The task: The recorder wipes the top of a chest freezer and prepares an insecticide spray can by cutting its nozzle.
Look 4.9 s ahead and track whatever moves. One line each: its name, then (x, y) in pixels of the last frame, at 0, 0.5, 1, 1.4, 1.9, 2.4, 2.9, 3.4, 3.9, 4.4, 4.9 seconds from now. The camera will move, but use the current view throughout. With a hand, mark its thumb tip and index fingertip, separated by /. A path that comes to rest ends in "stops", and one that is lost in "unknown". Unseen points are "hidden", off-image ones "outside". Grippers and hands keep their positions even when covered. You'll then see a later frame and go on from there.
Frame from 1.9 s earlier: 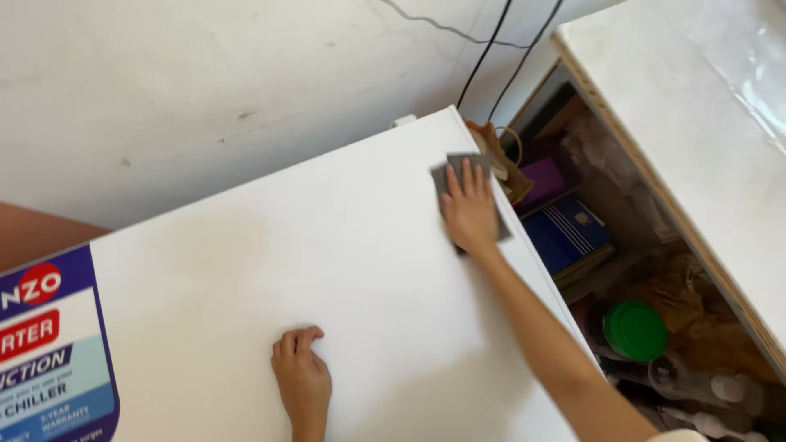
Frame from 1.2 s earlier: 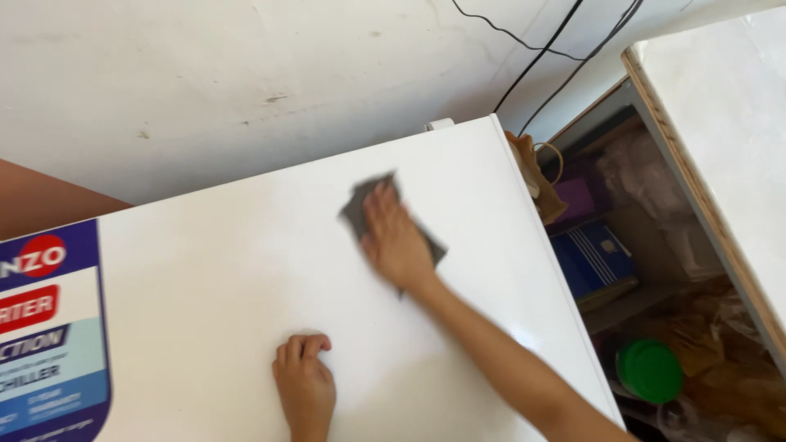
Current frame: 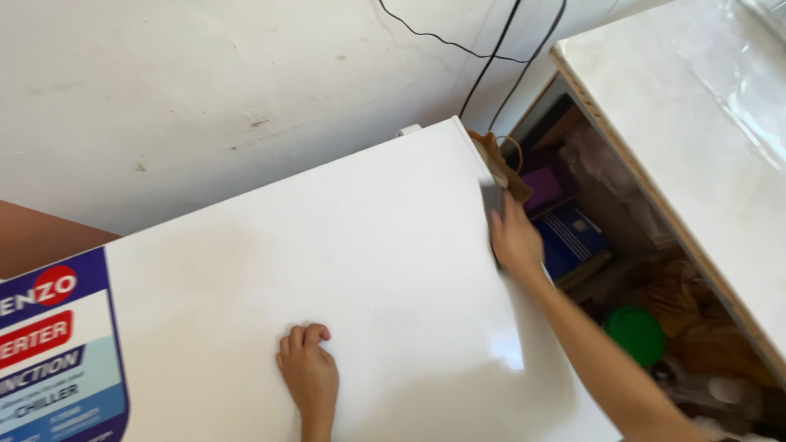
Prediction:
dark gray wiping cloth: (494, 215) (477, 187) (514, 258) (515, 403) (562, 344) (517, 280) outside (301, 405) (489, 412) outside outside
left hand: (317, 349)/(326, 341) (318, 343)/(325, 334) (316, 343)/(324, 337) (313, 340)/(324, 336) (278, 439)/(281, 427) outside outside outside outside outside outside
right hand: (494, 215)/(509, 191) (477, 185)/(489, 154) (515, 267)/(525, 234) (500, 425)/(513, 387) (550, 361)/(549, 323) (487, 273)/(516, 241) outside outside/(268, 426) (475, 417)/(491, 379) outside outside

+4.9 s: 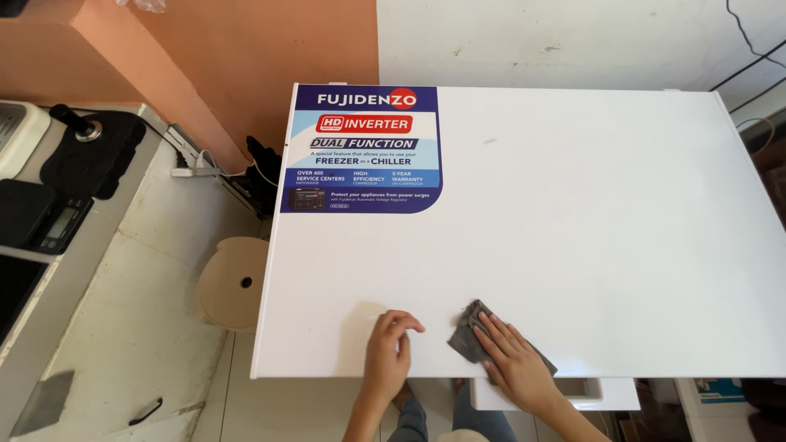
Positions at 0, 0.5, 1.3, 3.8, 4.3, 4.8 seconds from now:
dark gray wiping cloth: (494, 341) (485, 309) hidden hidden hidden (484, 268)
left hand: (402, 333)/(417, 328) (432, 408)/(445, 397) outside outside unknown
right hand: (483, 361)/(476, 327) (467, 325)/(463, 292) outside unknown

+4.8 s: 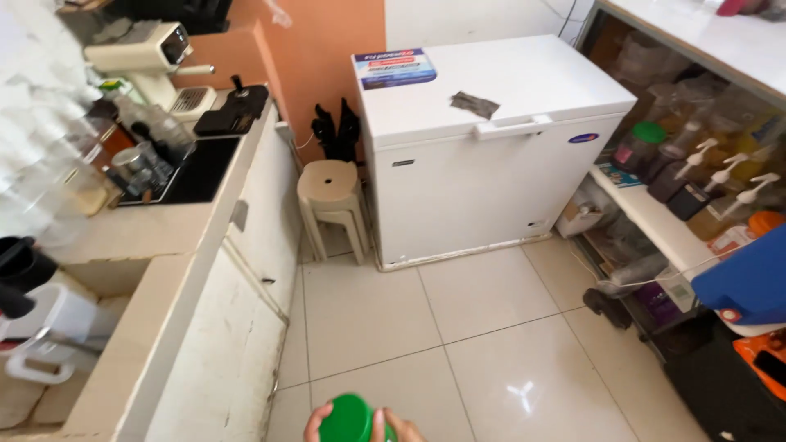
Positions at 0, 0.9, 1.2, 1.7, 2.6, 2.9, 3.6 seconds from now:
green insecticide spray can: (354, 425) (549, 301) (510, 284) (474, 231) (456, 128) (447, 129) (420, 95)
left hand: (393, 395)/(349, 390) (570, 265)/(533, 242) (518, 262)/(491, 227) (492, 188)/(465, 165) (403, 118)/(419, 107) (399, 116)/(409, 113) (409, 60)/(403, 59)
right hand: (396, 425)/(400, 397) (524, 317)/(531, 275) (493, 307)/(500, 256) (461, 254)/(468, 222) (438, 124)/(423, 127) (429, 130)/(425, 131) (413, 118)/(413, 112)

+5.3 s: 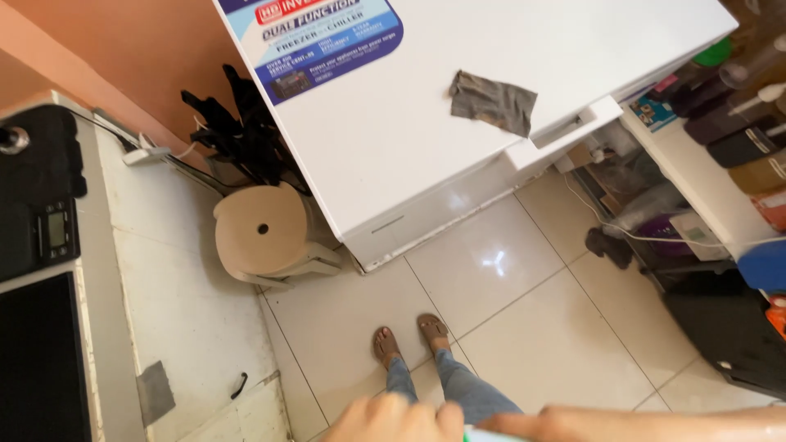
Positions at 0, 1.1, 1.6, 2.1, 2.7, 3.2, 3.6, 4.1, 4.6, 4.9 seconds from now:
green insecticide spray can: (491, 436) (482, 403) (461, 275) (638, 266) (708, 243) outside outside outside stops
left hand: outside/(427, 438) (338, 369)/(337, 349) (557, 286)/(615, 261) outside outside outside outside outside outside (636, 22)/(638, 27)
right hand: outside/(521, 420) outside/(440, 367) (527, 358)/(521, 267) (752, 325)/(740, 259) outside outside outside outside (745, 25)/(733, 25) (663, 50)/(659, 51)

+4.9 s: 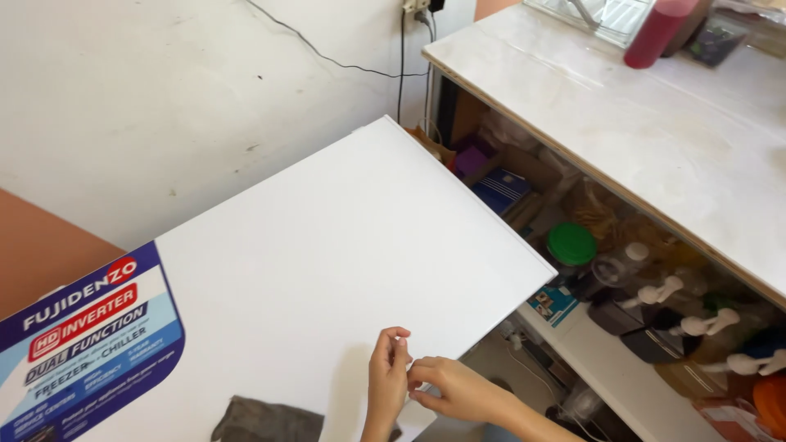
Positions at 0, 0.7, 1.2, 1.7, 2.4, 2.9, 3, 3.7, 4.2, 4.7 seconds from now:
left hand: (403, 337)/(410, 337) (442, 342)/(436, 328) (498, 340)/(496, 329) (496, 337)/(495, 326) (445, 346)/(446, 337) (434, 347)/(436, 338) (431, 349)/(434, 339) (421, 358)/(423, 350) (442, 353)/(445, 346) (385, 368)/(382, 356)
right hand: (413, 398)/(412, 394) (472, 403)/(466, 399) (531, 408)/(520, 402) (521, 406)/(510, 401) (465, 408)/(459, 403) (450, 405)/(444, 401) (448, 407)/(441, 402) (440, 414)/(433, 410) (458, 411)/(452, 406) (455, 405)/(448, 403)

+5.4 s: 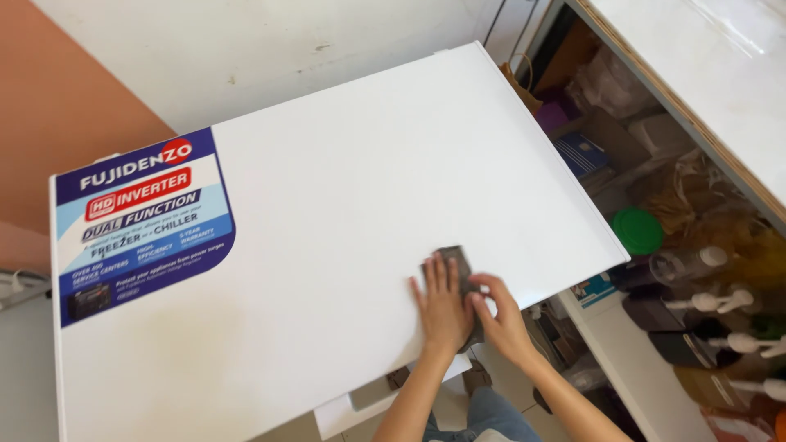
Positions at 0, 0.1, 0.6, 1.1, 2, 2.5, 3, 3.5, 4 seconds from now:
dark gray wiping cloth: (457, 295) (460, 296) (544, 162) (516, 147) (441, 63) (483, 68) (550, 233) outside (58, 259)
left hand: (461, 293)/(436, 260) (457, 287)/(459, 259) (349, 232)/(350, 200) (339, 259)/(343, 233) (342, 277)/(335, 264) (328, 244)/(331, 217) (339, 218)/(338, 191) outside outside
right hand: (474, 296)/(472, 276) (466, 284)/(474, 255) (535, 156)/(556, 135) (513, 161)/(521, 133) (434, 67)/(439, 53) (476, 71)/(484, 51) (541, 241)/(561, 210) outside (48, 245)/(38, 216)

